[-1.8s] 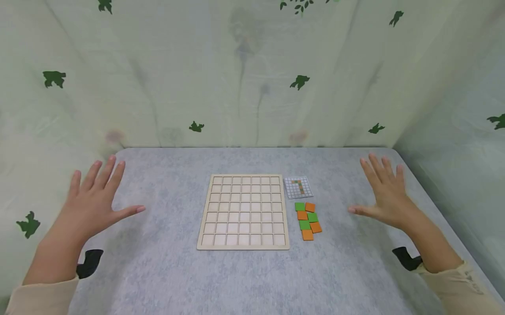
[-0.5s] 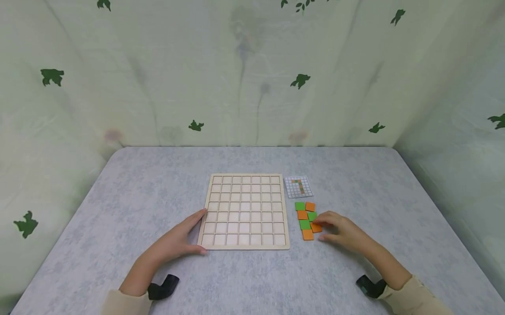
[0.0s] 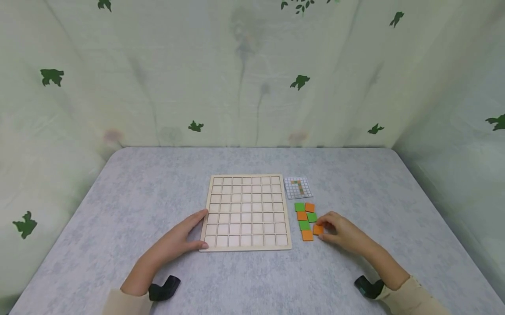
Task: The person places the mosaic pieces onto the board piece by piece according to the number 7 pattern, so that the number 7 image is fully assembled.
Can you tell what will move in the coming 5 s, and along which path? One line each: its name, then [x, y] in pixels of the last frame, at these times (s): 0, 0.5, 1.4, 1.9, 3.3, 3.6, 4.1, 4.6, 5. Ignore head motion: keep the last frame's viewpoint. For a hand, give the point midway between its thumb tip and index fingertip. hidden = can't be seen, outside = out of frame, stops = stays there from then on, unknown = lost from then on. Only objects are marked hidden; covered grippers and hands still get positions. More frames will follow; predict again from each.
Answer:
orange square mosaic tile: [318, 230] [298, 201] [242, 185] [239, 188] stops
right hand: [309, 231] [288, 202] [235, 184] [230, 189] [243, 179] [268, 181] [290, 200] stops

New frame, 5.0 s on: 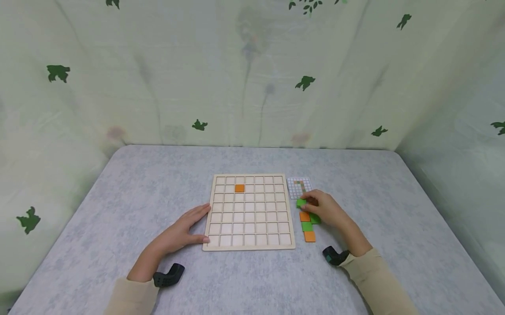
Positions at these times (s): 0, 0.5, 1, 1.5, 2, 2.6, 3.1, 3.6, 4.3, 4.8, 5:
green square mosaic tile: [301, 203] [277, 178] [253, 177] [252, 187] stops
orange square mosaic tile: [313, 208] [313, 208] [313, 208] [313, 208] [313, 208] [313, 208] [313, 208] [313, 208] [304, 194] [267, 180] [262, 181]
right hand: [292, 202] [270, 179] [246, 177] [242, 187] [241, 187] [245, 183] [288, 188] [301, 205] [293, 194] [257, 180] [252, 181]

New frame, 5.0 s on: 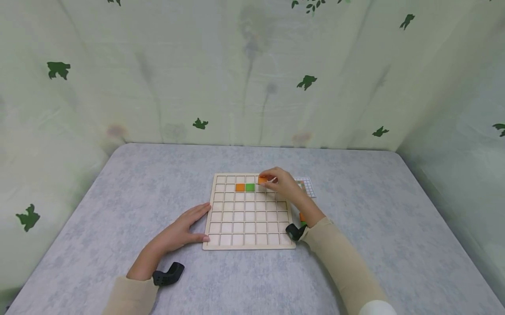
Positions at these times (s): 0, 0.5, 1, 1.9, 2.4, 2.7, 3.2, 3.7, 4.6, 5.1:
green square mosaic tile: [316, 220] [316, 220] [316, 220] [316, 220] [316, 220] [314, 214] [286, 191] [261, 188] [260, 197] [260, 197]
right hand: [253, 180] [251, 187] [252, 182] [301, 209] [307, 221] [305, 215] [278, 192] [253, 189] [252, 193] [278, 192]

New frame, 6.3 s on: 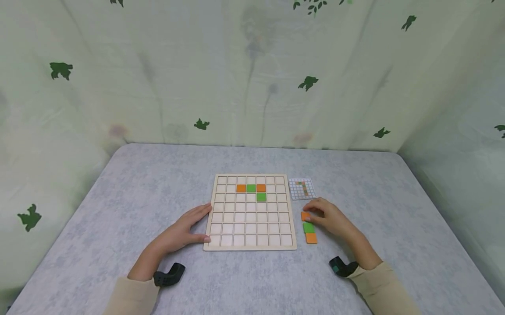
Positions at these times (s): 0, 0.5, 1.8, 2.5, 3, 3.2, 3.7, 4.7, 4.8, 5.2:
orange square mosaic tile: [306, 216] [306, 213] [261, 207] stops
green square mosaic tile: [309, 227] [309, 227] [309, 227] [309, 227] [309, 227] [309, 227] [308, 227] [308, 222] [303, 218] [270, 214]
right hand: [296, 214] [296, 213] [252, 206] [289, 212] [300, 235] [300, 238] [300, 229] [297, 223] [293, 220] [261, 215]

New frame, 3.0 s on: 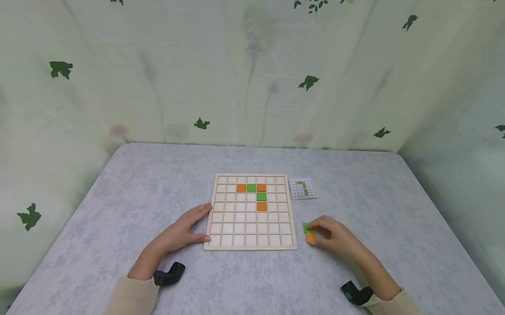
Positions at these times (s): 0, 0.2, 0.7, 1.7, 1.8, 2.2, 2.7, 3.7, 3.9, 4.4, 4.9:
green square mosaic tile: [307, 227] [307, 227] [308, 227] [308, 222] [303, 217] [271, 213] [262, 217] stops
orange square mosaic tile: [311, 237] [311, 237] [311, 237] [311, 237] [311, 237] [311, 237] [311, 237] [311, 237] [311, 237] [309, 241] [279, 223]
right hand: [300, 235] [300, 238] [300, 229] [297, 223] [293, 220] [262, 214] [253, 217] [297, 229] [301, 236] [298, 240] [274, 223]

